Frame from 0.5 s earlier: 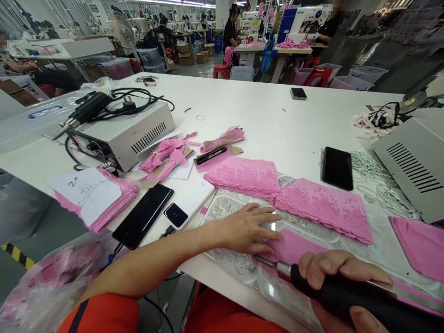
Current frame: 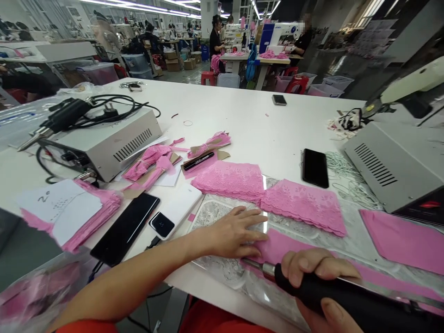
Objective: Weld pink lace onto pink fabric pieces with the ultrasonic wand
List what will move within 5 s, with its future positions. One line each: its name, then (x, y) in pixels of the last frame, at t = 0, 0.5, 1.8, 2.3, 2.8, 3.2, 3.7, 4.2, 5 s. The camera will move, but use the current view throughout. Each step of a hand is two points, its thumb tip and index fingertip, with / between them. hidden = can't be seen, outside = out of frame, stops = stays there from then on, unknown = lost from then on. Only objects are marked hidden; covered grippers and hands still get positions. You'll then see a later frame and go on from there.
black ultrasonic welding wand: (343, 298) outside outside outside outside outside (405, 263) (400, 259) (370, 259)
left hand: (262, 257)/(266, 240) (266, 252)/(279, 253) (291, 296)/(322, 278) (300, 305)/(323, 281) (305, 319)/(317, 283) (274, 289)/(284, 270) (283, 307)/(289, 275) (282, 308)/(290, 276) (235, 281)/(245, 272)
right hand: (339, 298)/(333, 282) outside outside outside outside outside (355, 238)/(356, 229) (346, 234)/(348, 230) (339, 243)/(339, 234)

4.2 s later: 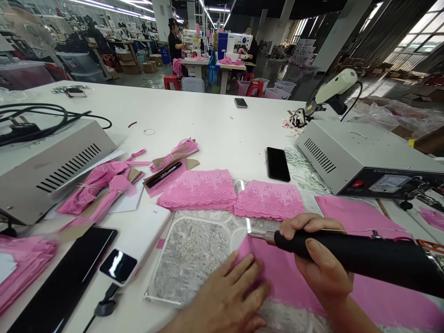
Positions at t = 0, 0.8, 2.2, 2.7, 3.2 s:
black ultrasonic welding wand: (350, 253) (329, 257) (297, 281) outside (404, 265)
left hand: (268, 324)/(271, 284) (217, 310)/(226, 295) (222, 321)/(228, 296) (215, 296)/(227, 287) (227, 291)/(238, 275)
right hand: (308, 236)/(309, 232) (304, 245)/(303, 237) (277, 270)/(273, 260) (387, 257)/(384, 246) (354, 244)/(354, 236)

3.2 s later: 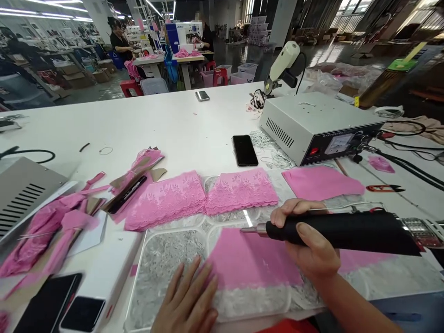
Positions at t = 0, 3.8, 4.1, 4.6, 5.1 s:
black ultrasonic welding wand: (336, 231) (437, 227) (434, 224) (432, 223) outside
right hand: (300, 222)/(298, 214) (385, 218)/(380, 207) (385, 214)/(381, 206) (380, 214)/(376, 206) (405, 221)/(397, 212)

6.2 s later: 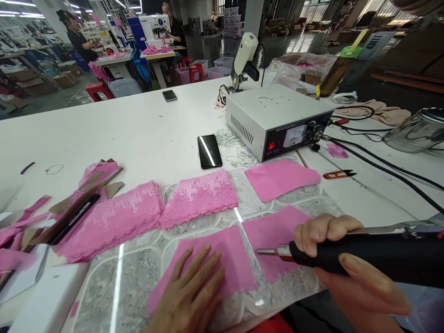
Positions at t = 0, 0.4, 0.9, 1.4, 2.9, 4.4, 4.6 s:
black ultrasonic welding wand: hidden hidden hidden outside (443, 191) hidden hidden
left hand: (212, 287)/(226, 271) (213, 286)/(225, 270) (232, 272)/(245, 256) (249, 254)/(260, 236) (245, 256)/(257, 242) (259, 252)/(270, 237) (257, 253)/(268, 237)
right hand: (345, 255)/(333, 239) (341, 258)/(331, 247) (382, 215)/(383, 207) (383, 209)/(388, 199) (362, 208)/(366, 201) (434, 228)/(438, 217) (421, 220)/(423, 211)

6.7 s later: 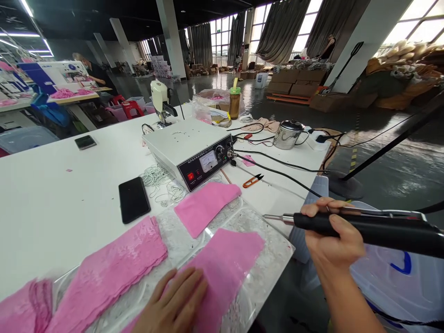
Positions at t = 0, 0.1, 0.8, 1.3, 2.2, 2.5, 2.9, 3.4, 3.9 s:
black ultrasonic welding wand: (361, 228) (351, 223) (315, 242) (267, 248) stops
pink fabric panel with lace: (132, 325) (132, 325) (132, 325) outside outside outside outside outside outside
pink fabric panel with lace: (223, 266) (223, 266) (216, 287) outside outside outside outside outside outside
left hand: (200, 304)/(214, 282) (204, 290)/(218, 276) (233, 247)/(230, 250) outside outside outside outside outside outside
right hand: (326, 218)/(328, 208) (323, 213)/(326, 204) (303, 243)/(304, 227) outside outside outside outside (37, 323)/(84, 302) (33, 332)/outside

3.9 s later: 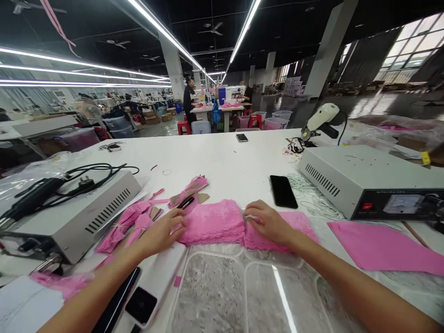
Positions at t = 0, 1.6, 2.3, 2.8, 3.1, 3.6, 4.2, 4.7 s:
pink lace piece: (284, 229) (287, 292) (303, 314) (302, 311) outside outside outside outside
pink lace piece: hidden (287, 297) (305, 321) (279, 324) (285, 311) (306, 297) stops
left hand: (186, 228)/(187, 233) (241, 303)/(237, 318) (239, 310)/(235, 327) (245, 324)/(252, 327) (245, 315)/(248, 321) outside/(359, 332) (360, 254)/(359, 258) (361, 251)/(356, 241)
right hand: (249, 218)/(244, 222) (345, 324)/(322, 320) (253, 330)/outside (324, 288)/(324, 305) outside outside outside outside/(424, 274)

